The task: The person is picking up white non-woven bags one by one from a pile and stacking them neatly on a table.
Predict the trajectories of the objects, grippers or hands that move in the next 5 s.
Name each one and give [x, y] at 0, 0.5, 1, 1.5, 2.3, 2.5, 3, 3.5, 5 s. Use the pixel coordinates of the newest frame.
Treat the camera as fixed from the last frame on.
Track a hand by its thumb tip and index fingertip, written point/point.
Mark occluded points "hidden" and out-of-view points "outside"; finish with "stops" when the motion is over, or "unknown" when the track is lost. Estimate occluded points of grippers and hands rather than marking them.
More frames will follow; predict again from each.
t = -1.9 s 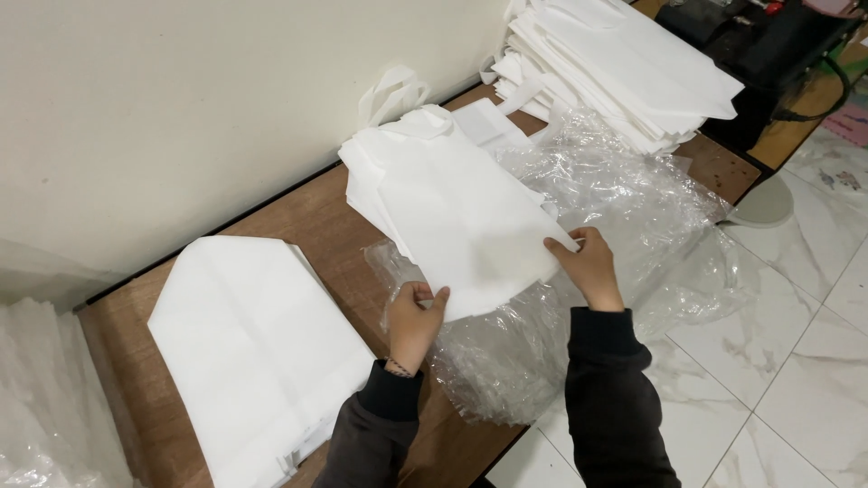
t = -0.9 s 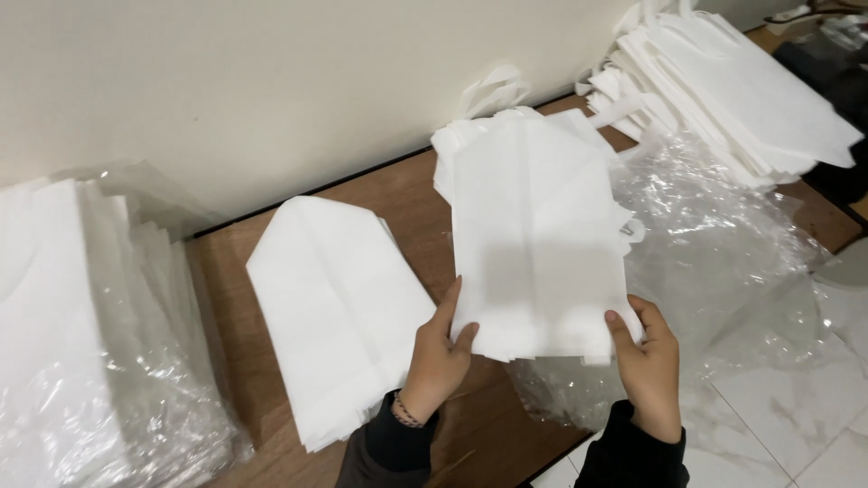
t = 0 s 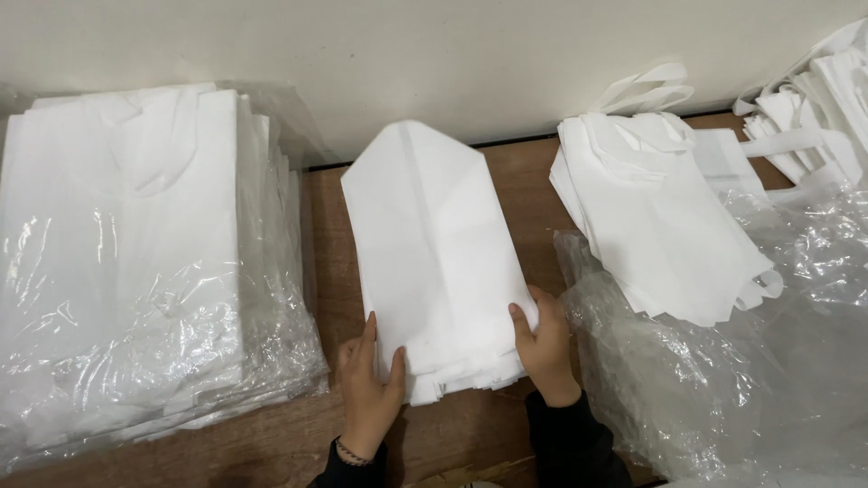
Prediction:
white non-woven bag: [434, 251] [432, 273] [435, 274] [440, 274] [437, 265] [437, 266] [438, 268] [438, 269] [433, 277]
white non-woven bag: [665, 224] [665, 224] [665, 224] [665, 224] [665, 224] [665, 224] [665, 224] [665, 224] [682, 226]
left hand: [401, 352]/[370, 313] [396, 360]/[381, 322] [407, 366]/[388, 328] [412, 367]/[365, 338] [403, 359]/[394, 319] [409, 363]/[407, 325] [411, 363]/[405, 325] [405, 361]/[405, 331] [644, 297]/[608, 269]
right hand: [515, 308]/[523, 289] [511, 319]/[516, 294] [513, 316]/[516, 307] [511, 320]/[517, 323] [513, 323]/[496, 291] [512, 325]/[498, 297] [511, 326]/[499, 299] [514, 319]/[507, 297] [725, 301]/[747, 299]

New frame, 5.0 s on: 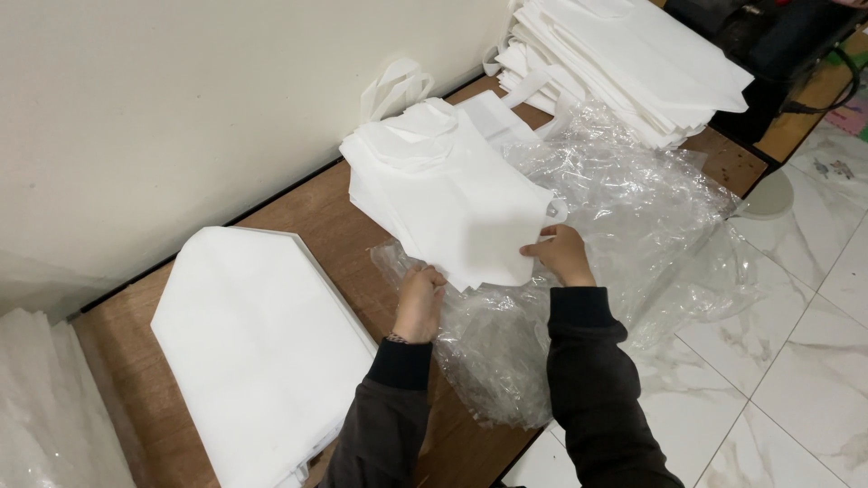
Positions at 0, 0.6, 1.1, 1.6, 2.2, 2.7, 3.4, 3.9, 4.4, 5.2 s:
white non-woven bag: [454, 203] [500, 263] [441, 289] [235, 301] [225, 345] [250, 352] stops
left hand: [447, 282]/[422, 266] [457, 301]/[430, 292] [369, 335]/[384, 299] [176, 428]/[168, 405] [199, 451]/[181, 435] [216, 443]/[183, 430] [221, 442]/[210, 424] [227, 441]/[217, 425] [227, 441]/[216, 425] [374, 296]/[364, 283]
right hand: [523, 247]/[543, 234] [556, 321]/[567, 291] [459, 368]/[488, 339] [341, 376]/[350, 334] [317, 380]/[344, 381] [331, 374]/[352, 348] [345, 368]/[351, 331] [343, 370]/[351, 333] [344, 369]/[352, 332] [496, 293]/[506, 279]

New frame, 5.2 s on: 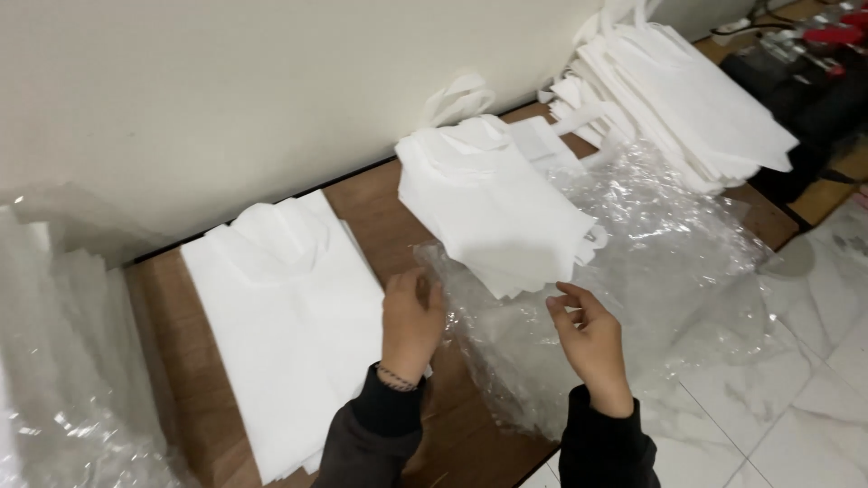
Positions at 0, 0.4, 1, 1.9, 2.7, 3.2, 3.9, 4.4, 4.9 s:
white non-woven bag: [495, 210] [501, 203] [507, 208] [520, 288] [318, 268] [303, 322] [311, 323] stops
left hand: [436, 284]/[423, 272] [521, 264]/[474, 245] [511, 283]/[461, 241] [465, 300]/[460, 249] [228, 421]/[183, 348] [231, 415]/[203, 380] [246, 415]/[219, 391] [254, 418]/[231, 399] [256, 420]/[233, 400]
right hand: [551, 300]/[559, 288] [584, 257]/[580, 258] [558, 264]/[589, 253] [575, 321]/[581, 307] [403, 329]/[416, 299] [361, 349]/[382, 319] [379, 326]/[387, 305] stops

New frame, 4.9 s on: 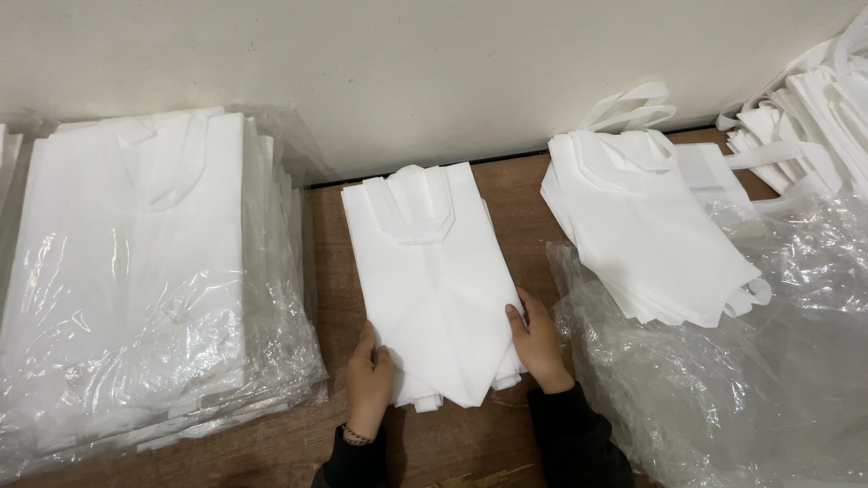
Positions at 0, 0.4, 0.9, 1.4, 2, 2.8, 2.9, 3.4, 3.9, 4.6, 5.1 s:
white non-woven bag: [434, 285] [432, 285] [415, 274] [415, 274] [415, 274] [415, 274] [415, 274] [415, 274] [415, 274] hidden hidden
white non-woven bag: [651, 230] [651, 230] [651, 230] [660, 225] [657, 228] [691, 298] [696, 307] [658, 275] [440, 238] [440, 280] [434, 280]
left hand: [381, 349]/[364, 326] [377, 342]/[357, 319] [514, 269]/[504, 240] [657, 268]/[622, 265] [635, 269]/[616, 274] [643, 316]/[611, 283] [648, 317]/[626, 283] [581, 284]/[595, 251] [367, 291]/[352, 265] [392, 313]/[374, 290] [386, 330]/[369, 303]
right hand: [511, 306]/[515, 287] [517, 305]/[528, 286] [677, 299]/[685, 284] [739, 276]/[743, 283] [721, 292]/[736, 286] [778, 366]/[801, 370] [788, 366]/[801, 369] [702, 347]/[693, 344] [505, 302]/[513, 296] [503, 309]/[515, 303] [499, 318]/[514, 290]

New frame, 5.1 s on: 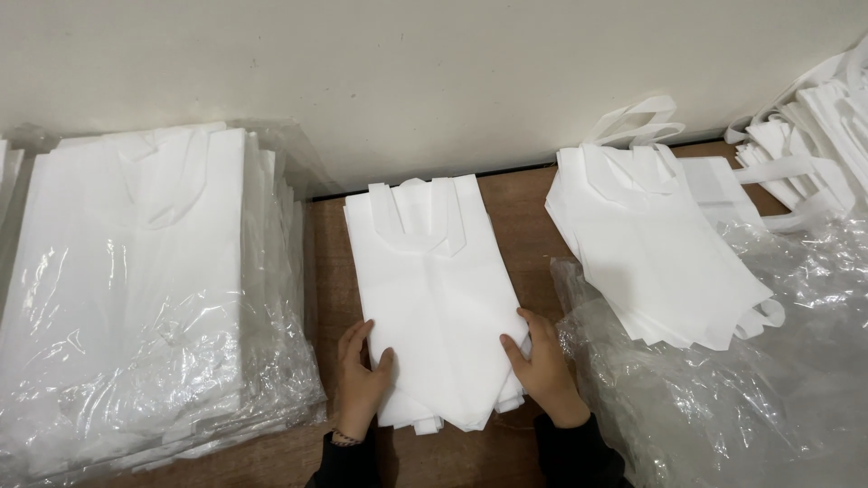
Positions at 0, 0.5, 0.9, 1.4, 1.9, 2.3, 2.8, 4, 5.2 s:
white non-woven bag: [660, 247] [660, 247] [660, 247] [660, 247] [660, 247] [660, 247] [660, 247] [698, 264] [592, 259]
left hand: [388, 351]/[372, 322] [387, 352]/[372, 322] [387, 352]/[372, 322] [387, 352]/[372, 322] [388, 353]/[372, 323] [402, 345]/[401, 326] [612, 342]/[621, 317] [661, 304]/[609, 280] [497, 328]/[477, 298]
right hand: [505, 339]/[520, 309] [505, 339]/[519, 311] [505, 340]/[520, 311] [505, 339]/[520, 309] [506, 340]/[520, 311] [537, 356]/[552, 317] [801, 379]/[800, 360] [732, 313]/[757, 303] [635, 389]/[653, 345]

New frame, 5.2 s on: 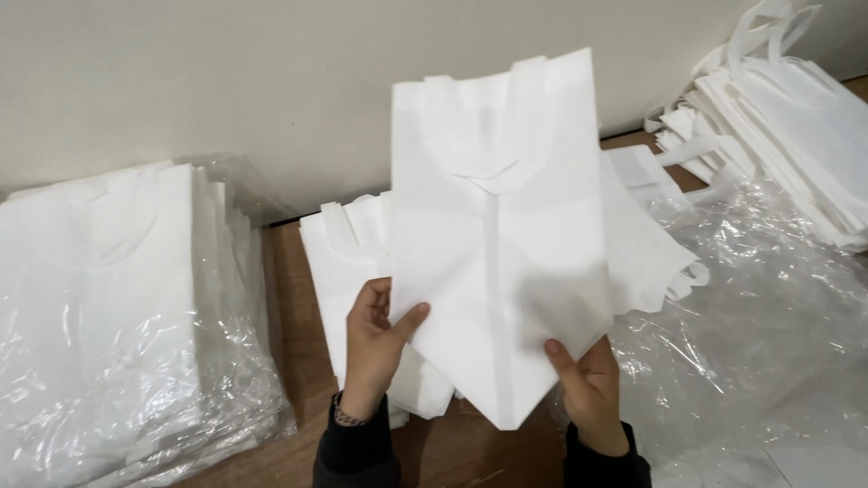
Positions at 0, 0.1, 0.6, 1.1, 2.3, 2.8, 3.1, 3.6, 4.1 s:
white non-woven bag: [498, 233] [440, 233] [380, 275] [393, 297] [391, 300] [392, 298] [386, 288] stops
left hand: [426, 306]/[407, 283] [378, 320]/[354, 301] [346, 344]/[332, 337] [348, 353]/[334, 333] [348, 359]/[333, 338] [349, 360]/[333, 338] [389, 338]/[361, 310] [599, 292]/[572, 269] [589, 286]/[538, 257]
right hand: [552, 342]/[566, 303] [504, 342]/[517, 305] [455, 337]/[472, 301] [460, 342]/[486, 298] [459, 344]/[469, 307] [457, 342]/[469, 304] [508, 332]/[522, 294] [684, 287]/[693, 274] [636, 269]/[666, 273]

